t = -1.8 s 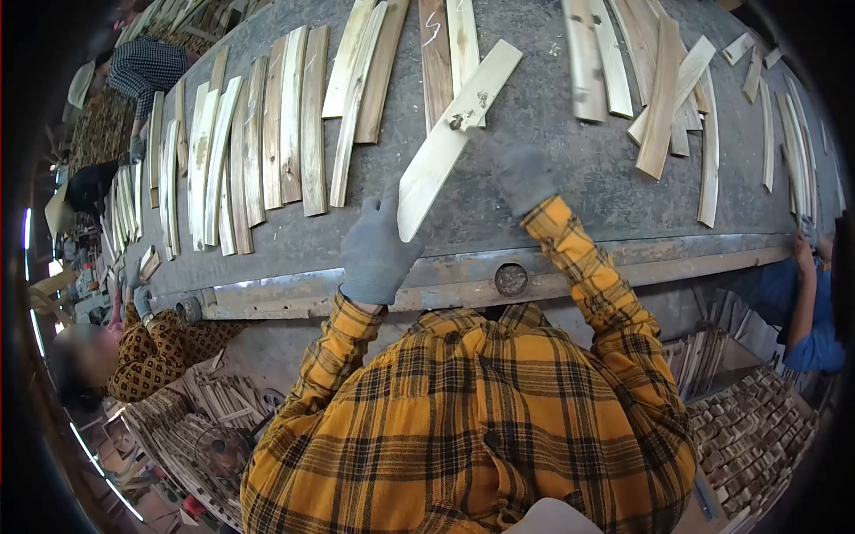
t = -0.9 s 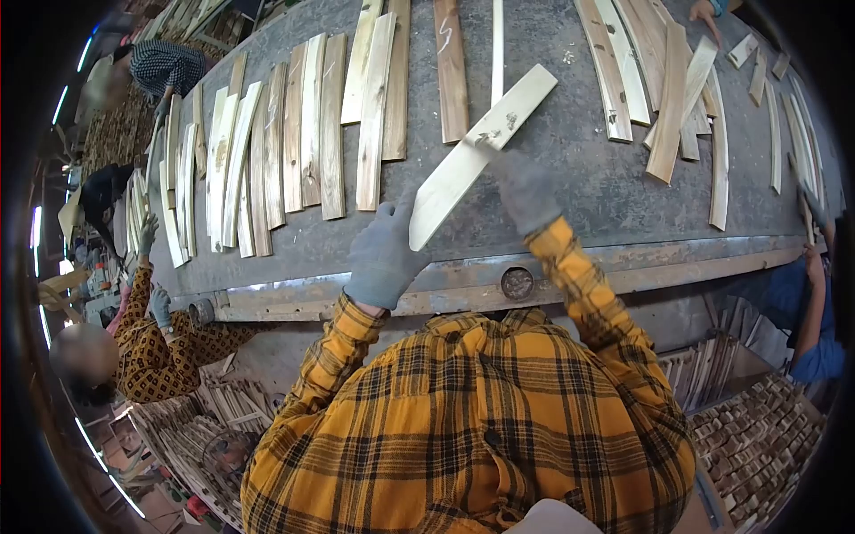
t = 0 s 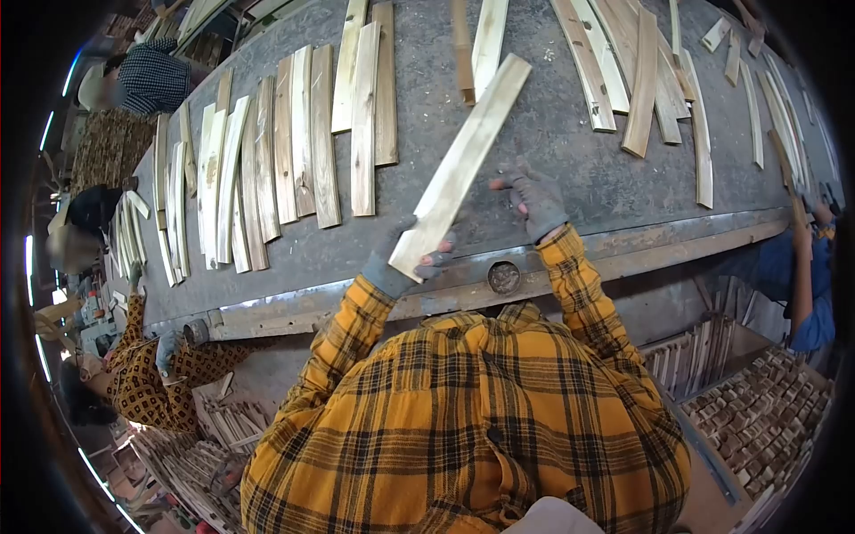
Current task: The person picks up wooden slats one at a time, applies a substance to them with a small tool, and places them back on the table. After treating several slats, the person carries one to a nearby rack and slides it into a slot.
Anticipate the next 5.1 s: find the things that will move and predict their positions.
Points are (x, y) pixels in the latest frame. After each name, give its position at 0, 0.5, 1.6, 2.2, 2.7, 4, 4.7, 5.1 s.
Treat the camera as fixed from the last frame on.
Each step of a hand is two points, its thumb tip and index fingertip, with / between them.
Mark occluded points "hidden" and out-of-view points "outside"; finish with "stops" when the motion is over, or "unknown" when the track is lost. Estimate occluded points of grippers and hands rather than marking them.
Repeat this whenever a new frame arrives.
pale wooden slat with dark knots: (462, 160) (621, 120) (654, 100) stops
brown wooden slat with chalk X: (386, 83) (386, 83) (374, 163) (393, 188) (388, 196) (396, 229) (396, 229) (386, 219)
small putty knife: (514, 174) hidden (495, 147) (427, 140) (494, 127) (451, 141) (450, 145) (487, 152)
left hand: (410, 216)/(451, 222) (382, 178)/(352, 169) (375, 270)/(349, 237) (387, 303)/(356, 264) (354, 310)/(343, 280) (369, 331)/(349, 307) (367, 327)/(347, 304) (372, 320)/(372, 304)
right hand: (506, 169)/(501, 173) (621, 128)/(621, 130) (502, 157)/(497, 149) (449, 148)/(433, 139) (503, 140)/(497, 133) (474, 155)/(454, 140) (474, 159)/(455, 143) (498, 169)/(488, 154)

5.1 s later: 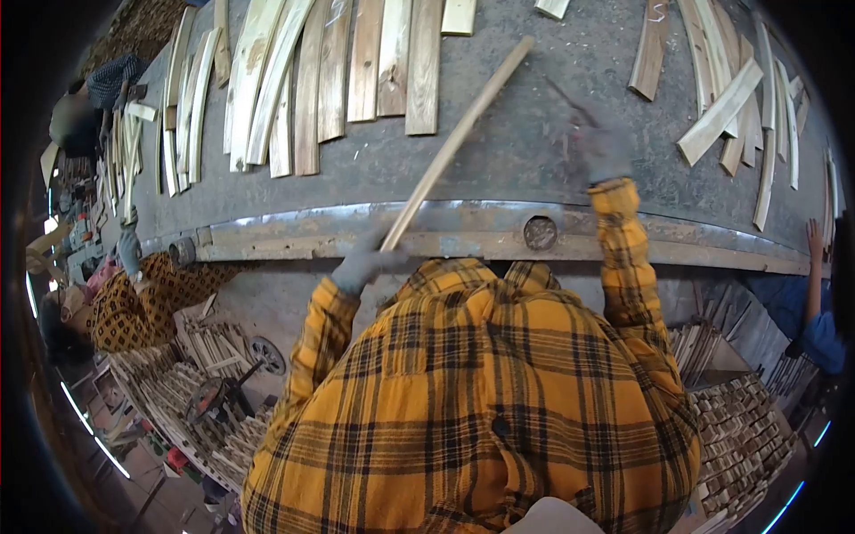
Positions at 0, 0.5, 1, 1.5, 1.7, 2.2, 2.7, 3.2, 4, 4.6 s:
brown wooden slat with chalk X: (454, 140) (461, 149) (477, 146) (481, 132) (488, 117) (534, 179) (530, 175) (531, 172) (540, 145) (537, 147)
small putty knife: (568, 101) (568, 153) (552, 224) (567, 232) (589, 221) (636, 142) (609, 113) (609, 112) (577, 156) (542, 132)
left hand: (404, 253)/(403, 234) (423, 213)/(438, 218) (439, 229)/(445, 217) (415, 208)/(444, 213) (410, 215)/(437, 217) (408, 237)/(433, 246) (404, 240)/(423, 253) (402, 233)/(420, 250) (471, 205)/(478, 192) (474, 206)/(479, 194)
right hand: (575, 121)/(569, 103) (578, 169)/(576, 155) (575, 238)/(575, 236) (582, 243)/(580, 240) (601, 227)/(598, 224) (637, 153)/(636, 147) (616, 136)/(617, 122) (617, 134)/(615, 115) (582, 168)/(583, 151) (562, 159)/(553, 140)

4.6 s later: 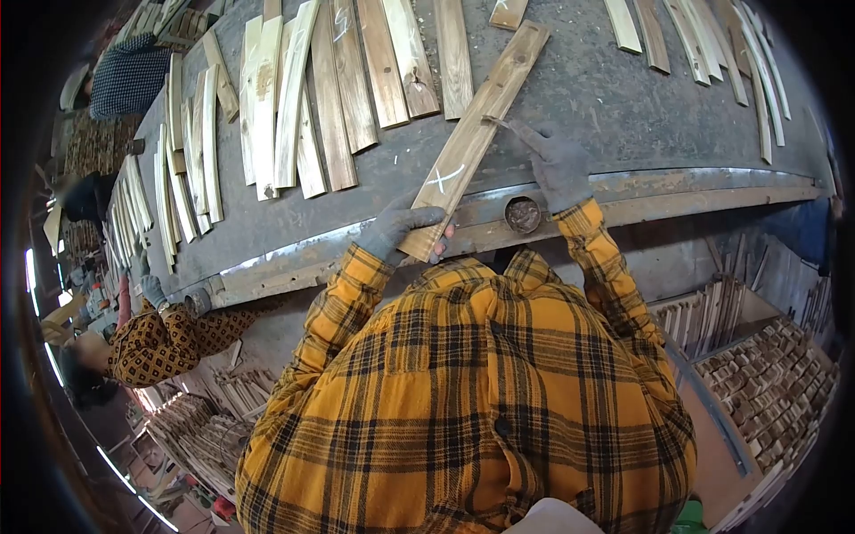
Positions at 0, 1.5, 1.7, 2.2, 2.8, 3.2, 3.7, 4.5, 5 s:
brown wooden slat with chalk X: (474, 133) (522, 126) (526, 115) (644, 58) (674, 57) stops
tan wooden slat: (329, 107) (329, 107) (329, 107) (329, 107) (329, 101) (320, 136) (475, 17) (610, 43) (610, 43)
cream and tan wooden slat: (290, 93) (290, 93) (290, 93) (290, 93) (290, 93) (290, 93) (290, 86) (341, 114) (380, 128)
small putty knife: (500, 123) (533, 104) (549, 106) (569, 85) (594, 58) (443, 95) (440, 90) (436, 82) (410, 145)
left hand: (441, 210)/(449, 198) (422, 216)/(445, 212) (420, 217)/(443, 209) (538, 117)/(517, 86) (350, 158)/(359, 147) (333, 201)/(367, 196) (322, 142)/(290, 139) (372, 195)/(379, 164) (394, 201)/(406, 177)
right hand: (527, 146)/(513, 128) (544, 121)/(542, 101) (552, 127)/(550, 115) (655, 95)/(651, 96) (577, 83)/(581, 76) (433, 131)/(439, 125) (531, 46)/(537, 35) (434, 106)/(434, 92) (444, 156)/(422, 147)

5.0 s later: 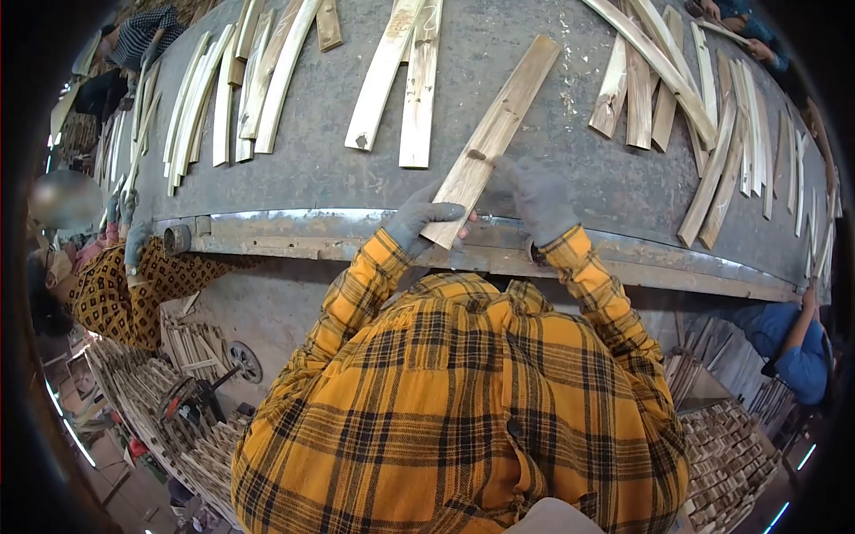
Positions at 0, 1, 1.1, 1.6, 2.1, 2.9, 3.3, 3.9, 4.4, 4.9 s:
cream and tan wooden slat: (492, 138) (517, 142) (516, 144) (522, 147) (597, 121) (703, 138) stops
pale knotted wooden slat: (421, 83) (421, 83) (421, 83) (421, 83) (457, 60) (444, 141) (442, 145) (468, 137) (471, 136) (481, 126)
small putty knife: (486, 159) (509, 150) (505, 150) (506, 191) (513, 158) (520, 114) (467, 136) (505, 110) stops
left hand: (461, 209)/(470, 187) (473, 213)/(476, 188) (472, 215)/(476, 189) (483, 218)/(483, 189) (476, 145)/(439, 117) (424, 217)/(435, 215) (425, 221)/(430, 217) (426, 210)/(428, 203) (424, 209)/(430, 209) (429, 210)/(424, 198)
right hand: (515, 182)/(497, 166) (528, 173)/(518, 156) (527, 178)/(515, 159) (524, 196)/(518, 183) (610, 174)/(604, 157) (535, 134)/(527, 120) (487, 143)/(469, 128) (517, 123)/(509, 113) (533, 128)/(526, 119) (528, 134)/(522, 126)

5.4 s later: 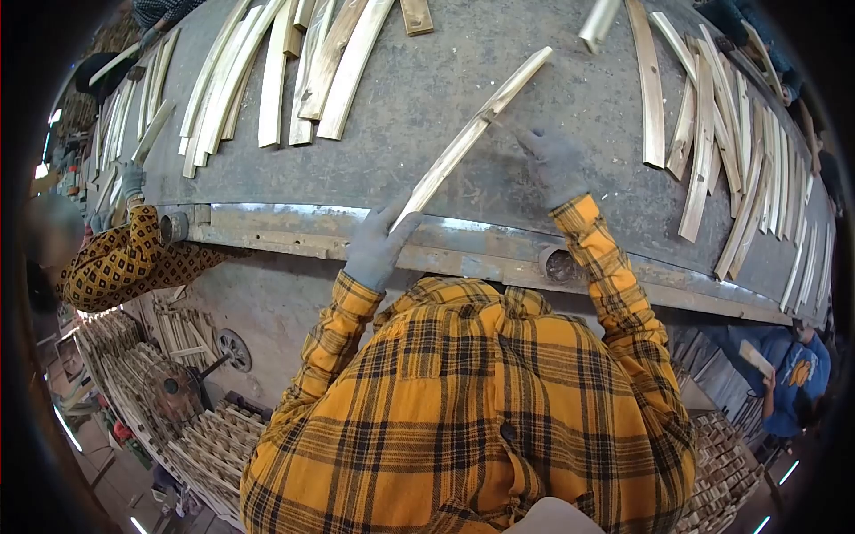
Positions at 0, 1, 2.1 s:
small putty knife: (498, 124) (472, 181) (517, 172)
left hand: (415, 215)/(410, 192) (436, 215)/(428, 202) (407, 197)/(434, 204)
right hand: (526, 144)/(518, 135) (506, 212)/(485, 186) (533, 201)/(528, 186)

